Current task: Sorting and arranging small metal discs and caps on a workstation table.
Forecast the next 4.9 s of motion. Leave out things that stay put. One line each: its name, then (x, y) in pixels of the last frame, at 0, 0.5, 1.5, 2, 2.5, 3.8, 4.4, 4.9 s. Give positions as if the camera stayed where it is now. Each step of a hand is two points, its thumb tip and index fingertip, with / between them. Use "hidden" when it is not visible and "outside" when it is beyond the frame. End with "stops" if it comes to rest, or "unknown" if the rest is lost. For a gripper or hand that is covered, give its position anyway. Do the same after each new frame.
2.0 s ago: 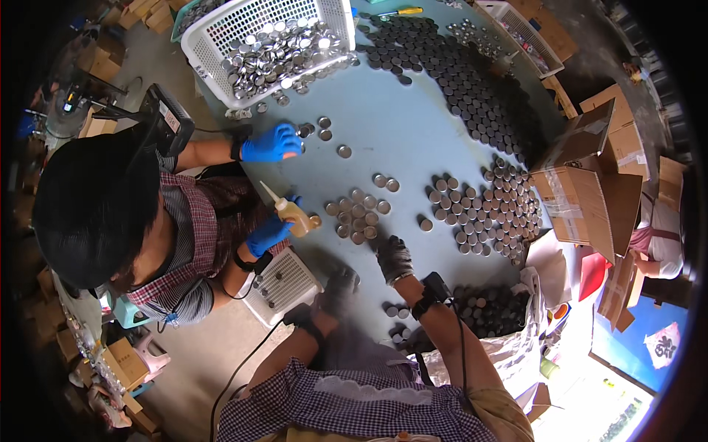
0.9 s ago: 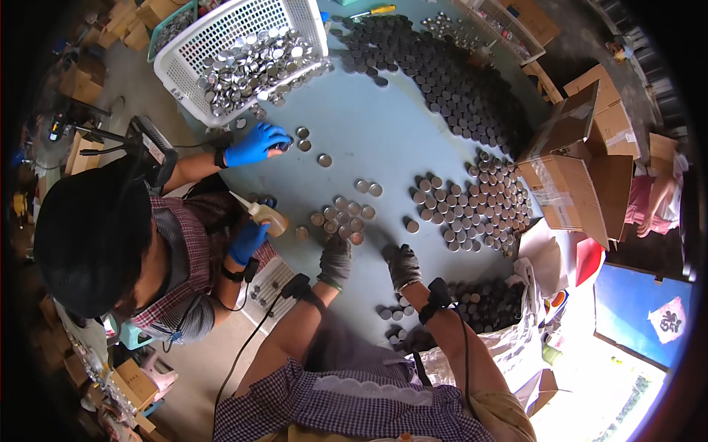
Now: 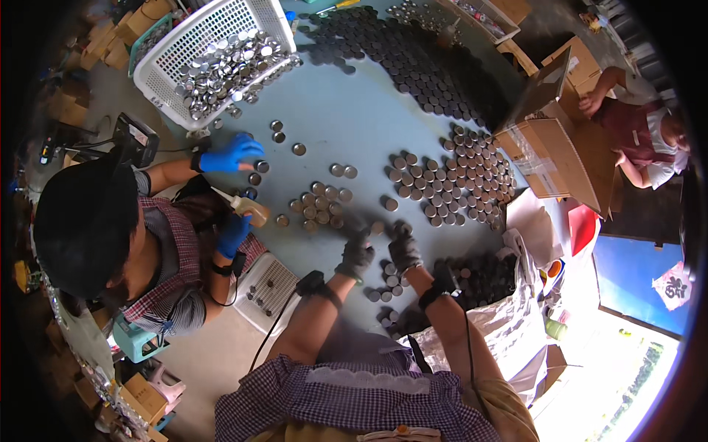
round silver metal cap: (377, 228) (409, 217) stops
left hand: (371, 245)/(374, 230) (384, 300)/(384, 290) (345, 257)/(344, 255) (323, 223)/(320, 221) (326, 230)/(323, 224) (399, 274)/(398, 263) (365, 248)/(372, 237) (335, 256)/(332, 245)
right hand: (398, 242)/(402, 232) (404, 271)/(411, 254) (361, 235)/(364, 226) (357, 231)/(360, 222) (362, 233)/(355, 214) (410, 289)/(409, 276) (370, 246)/(375, 227) (352, 221)/(358, 206)

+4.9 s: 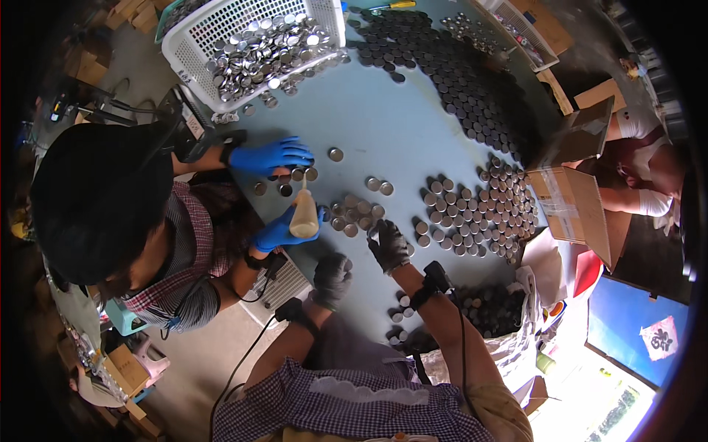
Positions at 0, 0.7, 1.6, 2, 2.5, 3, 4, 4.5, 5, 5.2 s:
round silver metal cap: (351, 230) (351, 217) (357, 261) (400, 241) (402, 241) (402, 241) hidden hidden hidden hidden
round silver metal cap: (366, 223) (381, 240) (390, 270) (423, 250) (429, 251) (429, 251) hidden hidden hidden hidden
left hand: (347, 271)/(346, 260) (348, 230)/(351, 217) (356, 270)/(355, 255) (385, 257)/(391, 243) (398, 311)/(399, 306) (375, 283)/(379, 275) (364, 268)/(363, 252) (358, 264)/(356, 256) (344, 227)/(342, 218) (343, 230)/(340, 224)
right hand: (369, 238)/(376, 223) (380, 246)/(383, 244) (388, 279)/(394, 264) (414, 262)/(415, 250) (399, 295)/(409, 279) (387, 289)/(391, 271) (377, 217)/(382, 208) stops

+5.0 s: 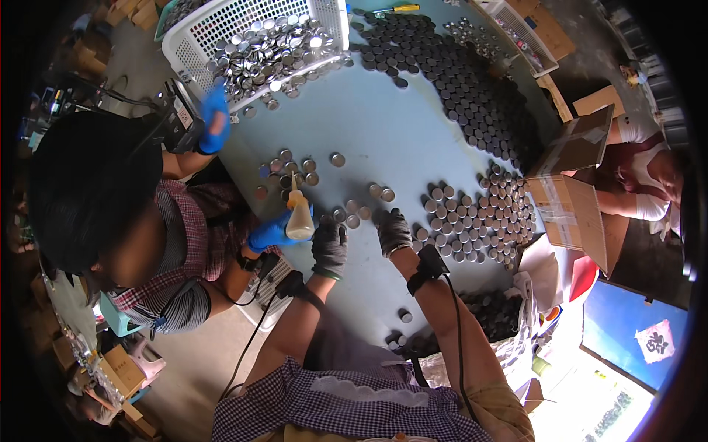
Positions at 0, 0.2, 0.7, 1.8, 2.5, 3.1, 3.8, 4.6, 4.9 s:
dark round disc: hidden hidden hidden hidden hidden (414, 289) (399, 253) hidden hidden
left hand: (343, 233)/(341, 224) (341, 236)/(339, 229) (335, 240)/(333, 238) (374, 258)/(375, 254) (390, 260)/(388, 256) (295, 264)/(298, 269) (290, 267)/(298, 264) (293, 239)/(303, 238) (268, 193)/(287, 191)
right hand: (380, 224)/(381, 217) (380, 224)/(382, 216) (381, 228)/(386, 222) (390, 264)/(398, 260) (393, 307)/(401, 292) (413, 294)/(419, 286) (399, 261)/(401, 253) (387, 195)/(390, 193) (387, 199)/(390, 191)

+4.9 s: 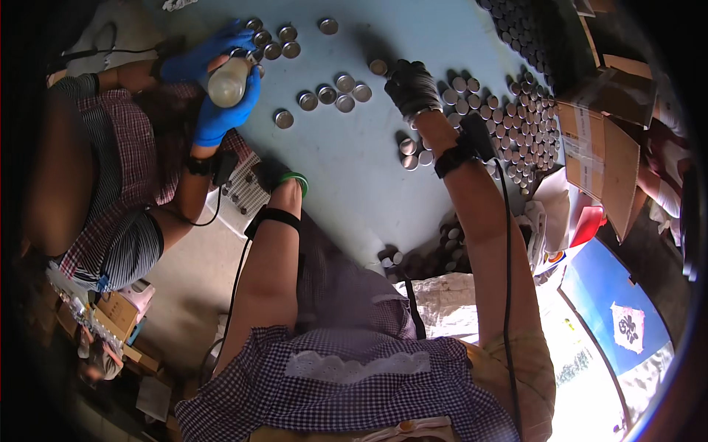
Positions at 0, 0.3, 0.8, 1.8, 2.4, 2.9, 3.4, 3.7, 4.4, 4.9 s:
round silver metal cap: (395, 71) (411, 97) (413, 113) (413, 113) hidden hidden hidden hidden hidden hidden
left hand: (229, 73)/(255, 68) (233, 77)/(259, 72) (262, 96)/(289, 94) (284, 173)/(272, 159) (290, 180)/(286, 178) (282, 180)/(281, 182) (277, 174)/(274, 174) (267, 147)/(263, 141) (369, 93)/(367, 96) (430, 14)/outside
right hand: (393, 81)/(397, 73) (408, 102)/(417, 91) (404, 183)/(407, 169) (381, 231)/(387, 213) (393, 127)/(401, 109) (420, 137)/(423, 127) (433, 109)/(440, 90) (443, 85)/(453, 68) (528, 92)/(540, 92) (545, 72)/(558, 81)

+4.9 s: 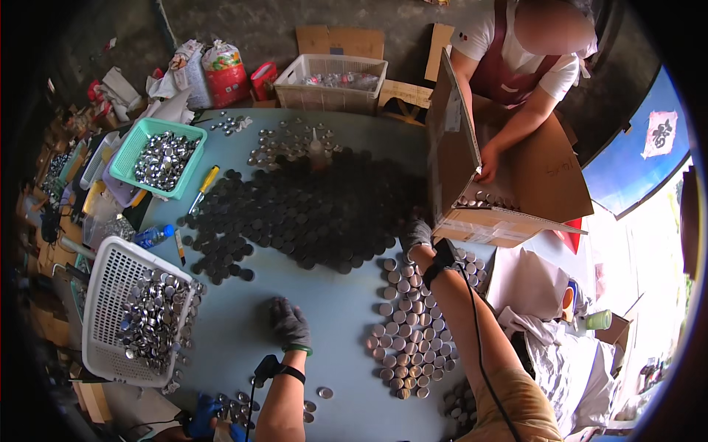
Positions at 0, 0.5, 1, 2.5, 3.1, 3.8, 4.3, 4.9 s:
bunch of dark discs: (396, 224) (390, 225) (387, 230) (361, 272) (323, 311) stops
right hand: (397, 222)/(412, 206) (391, 221)/(407, 207) (387, 217)/(405, 206) (390, 259)/(388, 255) (346, 313)/(343, 304) (390, 296)/(391, 282) (357, 317)/(354, 307) (388, 178)/(398, 174)

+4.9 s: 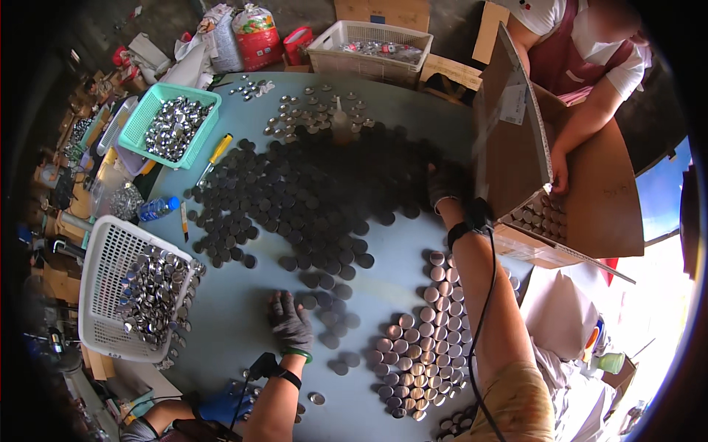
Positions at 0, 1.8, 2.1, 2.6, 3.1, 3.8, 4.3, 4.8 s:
bunch of dark discs: (333, 315) (333, 315) (333, 315) (333, 315) (333, 315) (349, 317) (341, 336) (332, 358)
left hand: (301, 307)/(289, 294) (302, 304)/(290, 292) (301, 304)/(289, 293) (301, 304)/(290, 292) (306, 302)/(295, 290) (305, 303)/(295, 290) (302, 304)/(291, 290) (286, 309)/(282, 298)
right hand: (431, 166)/(443, 163) (394, 250)/(403, 227) (442, 265)/(441, 252) (418, 261)/(423, 241) (399, 260)/(400, 250) (383, 301)/(379, 296) (392, 321)/(387, 309) (351, 346)/(343, 338)

